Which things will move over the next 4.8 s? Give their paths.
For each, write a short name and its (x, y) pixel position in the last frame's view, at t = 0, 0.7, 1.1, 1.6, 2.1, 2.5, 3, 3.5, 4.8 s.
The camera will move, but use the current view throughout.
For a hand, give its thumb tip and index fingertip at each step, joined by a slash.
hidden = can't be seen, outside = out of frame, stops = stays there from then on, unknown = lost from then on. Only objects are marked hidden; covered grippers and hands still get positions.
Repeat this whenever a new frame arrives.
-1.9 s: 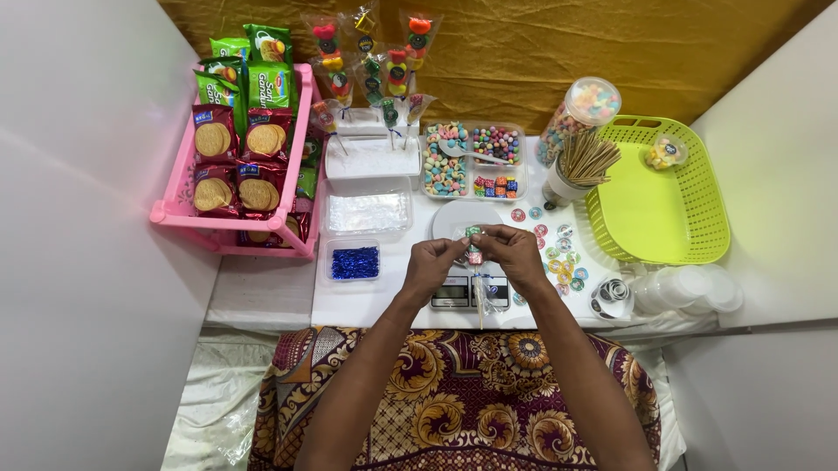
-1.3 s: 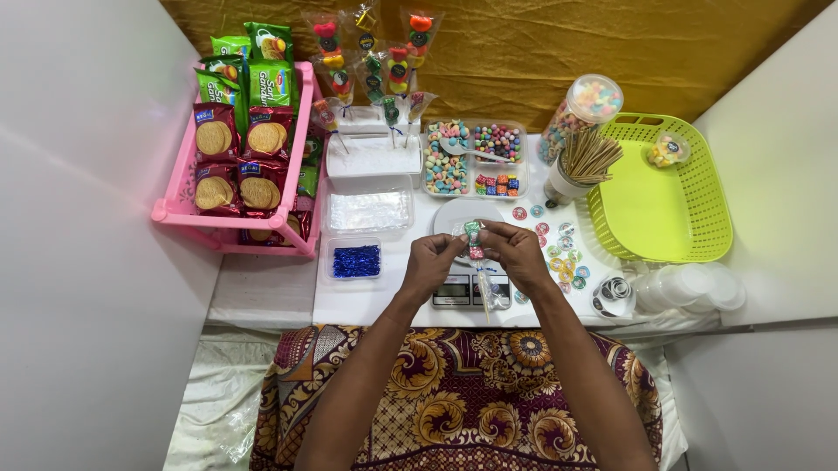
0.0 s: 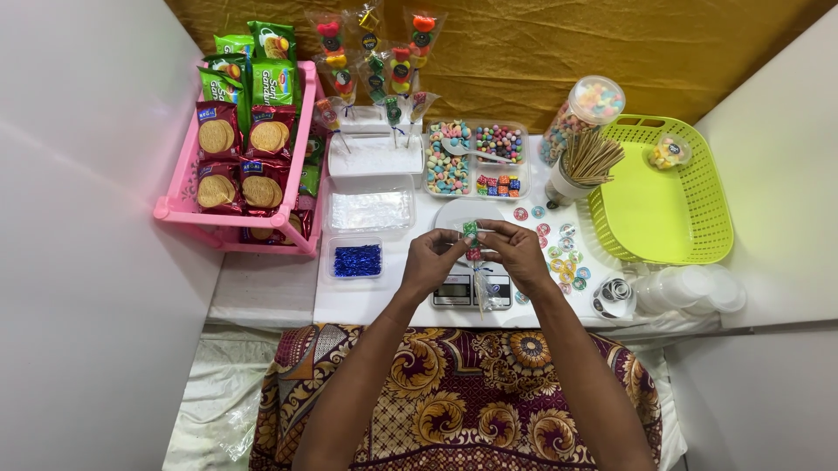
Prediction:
plastic-wrapped skewer with green and red cubes: (473, 246) (473, 248) (474, 252) (474, 253) (474, 251) (471, 249) (452, 226) (379, 115) (357, 99)
left hand: (472, 243)/(463, 242) (471, 244)/(463, 242) (472, 244)/(466, 247) (473, 243)/(468, 247) (472, 242)/(465, 248) (474, 246)/(462, 242) (457, 229)/(455, 216) (384, 123)/(375, 102) (357, 97)/(351, 86)
right hand: (479, 237)/(477, 223) (487, 230)/(480, 225) (480, 242)/(480, 231) (481, 242)/(479, 228) (483, 240)/(479, 228) (482, 236)/(476, 227) (489, 236)/(483, 226) (494, 232)/(488, 223) (515, 227)/(509, 219)

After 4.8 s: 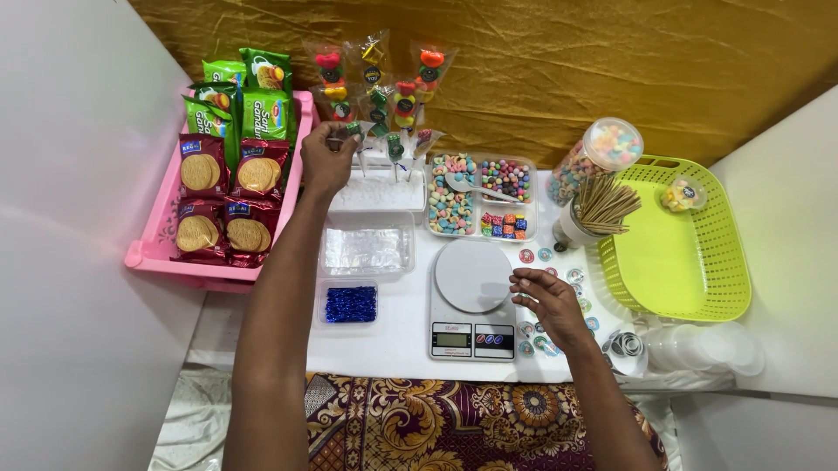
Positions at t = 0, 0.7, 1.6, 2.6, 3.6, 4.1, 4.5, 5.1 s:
plastic-wrapped skewer with green and red cubes: (356, 139) (355, 145) (359, 149) (358, 151) (359, 159) stops
left hand: (357, 136)/(351, 124) (356, 147)/(349, 136) (360, 150)/(354, 140) (366, 155)/(351, 134) (346, 152)/(342, 137) (372, 197)/(364, 200) (387, 280)/(385, 282) (423, 352)/(420, 349)
right hand: (524, 284)/(516, 272) (525, 283)/(518, 273) (525, 284)/(518, 274) (526, 285)/(519, 274) (525, 290)/(517, 280) (520, 290)/(511, 282) (524, 301)/(515, 292) (540, 318)/(536, 312)

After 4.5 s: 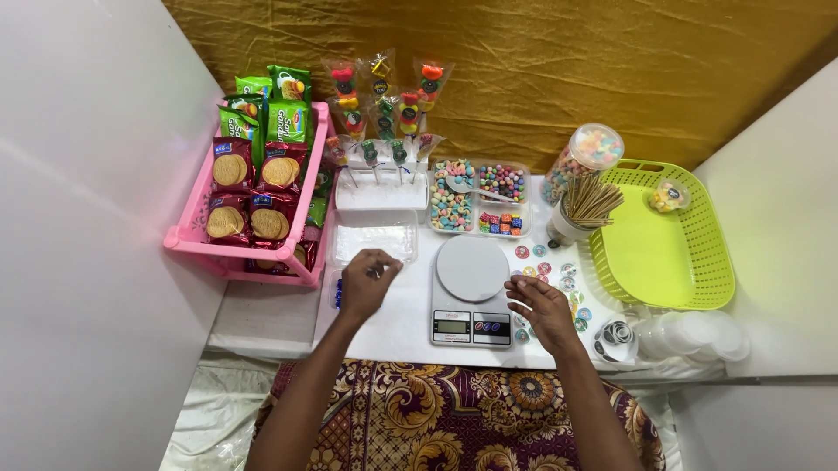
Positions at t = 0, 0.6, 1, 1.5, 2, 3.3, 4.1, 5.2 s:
left hand: (397, 265)/(395, 267) (429, 329)/(426, 327) (433, 366)/(433, 365) (435, 377)/(434, 377) (432, 371)/(432, 370) (423, 303)/(420, 300) (430, 294)/(429, 292) (437, 291)/(436, 283)
right hand: (521, 285)/(514, 278) (538, 302)/(534, 297) (586, 237)/(581, 233) (596, 216)/(595, 213) (605, 225)/(609, 222) (597, 222)/(604, 215) (592, 215)/(598, 213) (631, 218)/(638, 221)

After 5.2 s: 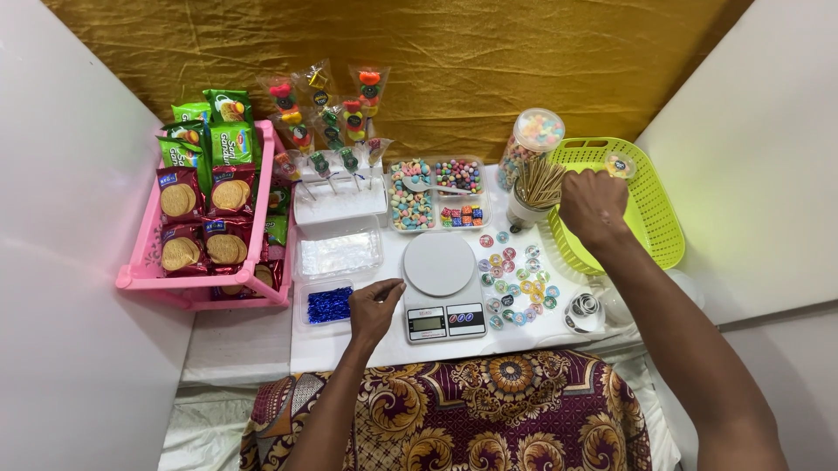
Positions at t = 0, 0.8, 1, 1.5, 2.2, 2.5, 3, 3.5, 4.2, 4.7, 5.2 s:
wooden skewer: (566, 191) (539, 219) (531, 228) (534, 235) (531, 231) (526, 235) (520, 238) (516, 240) (500, 249) (472, 264) (461, 273)
red cube bead: hidden hidden hidden hidden hidden hidden hidden (465, 202) (453, 212) (447, 229) (439, 240)
left hand: (401, 287)/(400, 280) (440, 244)/(441, 237) (446, 229)/(448, 223) (448, 205)/(450, 201) (449, 204)/(448, 203) (452, 203)/(453, 200) (453, 201)/(460, 196) (461, 208)/(462, 194) (449, 210)/(452, 207) (442, 227)/(445, 223) (437, 237)/(438, 239)
right hand: (574, 192)/(582, 194) (544, 226)/(530, 227) (537, 234)/(526, 234) (541, 244)/(529, 245) (538, 247)/(526, 247) (533, 251)/(520, 251) (528, 255)/(517, 255) (526, 260)/(514, 260) (508, 269)/(497, 269) (487, 285)/(476, 281) (477, 294)/(467, 289)

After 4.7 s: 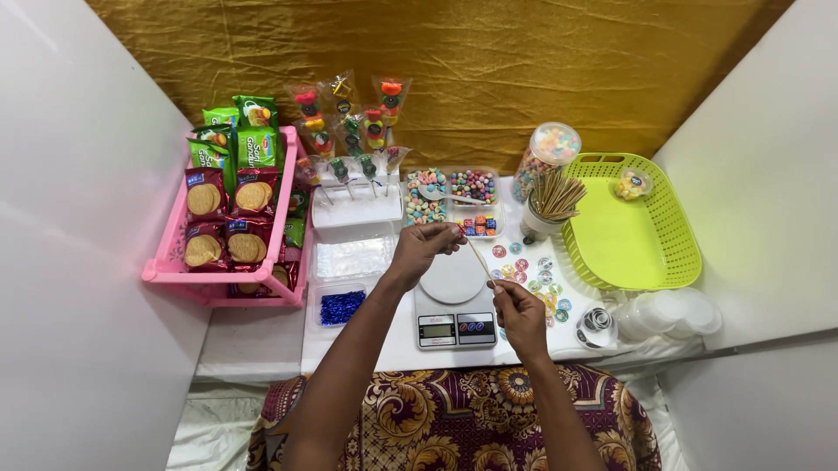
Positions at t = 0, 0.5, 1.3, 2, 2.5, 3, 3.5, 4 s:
wooden skewer: (484, 268) (473, 277) (469, 288) (477, 294) (481, 289) (489, 287) (502, 275) (511, 270)
red cube bead: (461, 233) (453, 244) (453, 261) (468, 275) (480, 284) (490, 288) (503, 277) (512, 272)
left hand: (456, 231)/(459, 228) (451, 241)/(452, 243) (453, 256)/(451, 259) (466, 271)/(464, 269) (480, 280)/(477, 278) (491, 287)/(488, 285) (468, 231)/(470, 224) (474, 216)/(479, 215)
right hand: (499, 289)/(488, 284) (488, 297)/(479, 292) (479, 304)/(471, 301) (486, 306)/(473, 306) (490, 302)/(482, 300) (496, 298)/(489, 295) (508, 290)/(500, 289) (517, 282)/(508, 284)

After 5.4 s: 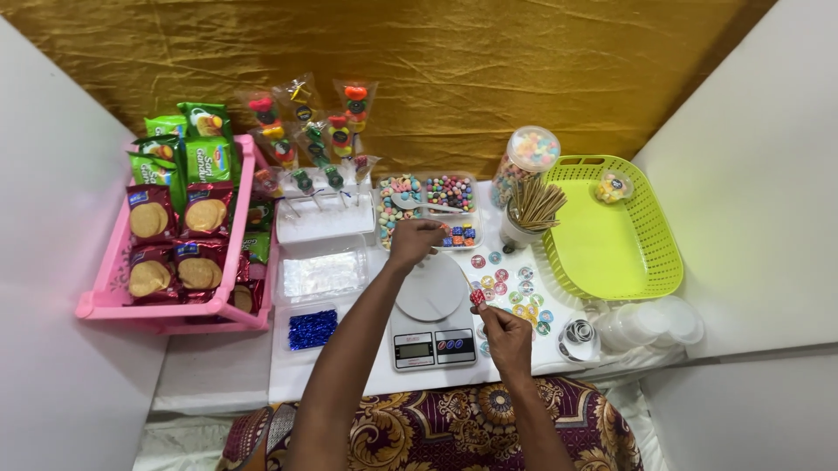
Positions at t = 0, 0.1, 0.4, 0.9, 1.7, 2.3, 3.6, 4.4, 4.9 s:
wooden skewer: (475, 294) (474, 295) (463, 292) (456, 300) (449, 302) (449, 303) (448, 301) (449, 301) (461, 305)
red cube bead: (477, 297) (475, 297) (466, 296) (457, 302) (450, 303) (450, 304) (451, 305) (451, 303) (463, 306)
orange cube bead: (445, 229) (442, 231) (437, 248) (440, 267) (437, 279) (440, 284) (445, 294) (445, 293) (455, 296)
left hand: (445, 234)/(441, 227) (441, 236)/(436, 229) (436, 249)/(433, 246) (438, 264)/(436, 261) (435, 279)/(433, 279) (439, 285)/(435, 284) (446, 296)/(442, 294) (446, 294)/(442, 293) (415, 241)/(415, 240)
right hand: (482, 308)/(471, 312) (481, 309)/(469, 313) (471, 309)/(460, 313) (463, 315)/(454, 316) (459, 318)/(451, 314) (456, 317)/(450, 313) (459, 319)/(452, 314) (457, 316)/(453, 317) (469, 317)/(464, 319)

